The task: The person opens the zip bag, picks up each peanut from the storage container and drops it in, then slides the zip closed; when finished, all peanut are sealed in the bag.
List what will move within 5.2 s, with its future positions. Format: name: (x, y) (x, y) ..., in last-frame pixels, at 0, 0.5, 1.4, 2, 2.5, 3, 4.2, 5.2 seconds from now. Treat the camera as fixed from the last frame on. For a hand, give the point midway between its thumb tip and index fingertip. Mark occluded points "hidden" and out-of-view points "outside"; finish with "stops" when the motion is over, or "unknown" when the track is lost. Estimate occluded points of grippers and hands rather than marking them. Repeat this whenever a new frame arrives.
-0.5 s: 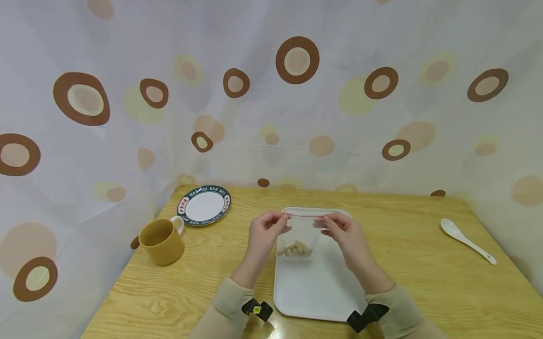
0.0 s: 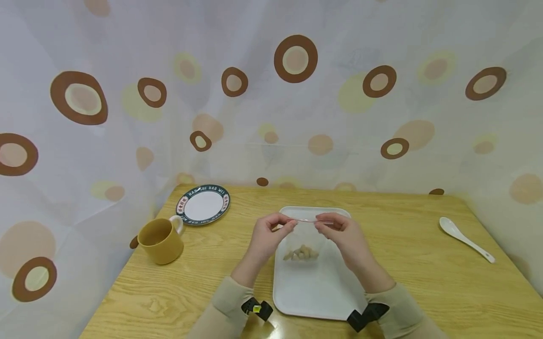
clear zip bag of peanuts: (302, 242) (307, 242) (303, 248) (305, 250) (306, 251) (306, 250) (300, 245) (283, 230)
left hand: (301, 221) (306, 224) (311, 229) (314, 231) (310, 230) (306, 228) (301, 223) (287, 227)
right hand: (320, 220) (319, 222) (314, 229) (316, 230) (321, 233) (328, 235) (327, 224) (303, 222)

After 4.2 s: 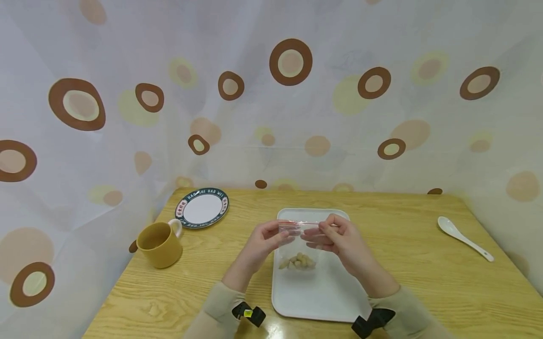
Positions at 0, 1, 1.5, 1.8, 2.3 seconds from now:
clear zip bag of peanuts: (298, 247) (281, 232) (259, 239) (251, 244) hidden
left hand: (299, 225) (285, 228) (261, 233) (251, 235) unknown
right hand: (325, 225) (301, 224) (282, 236) (275, 238) unknown

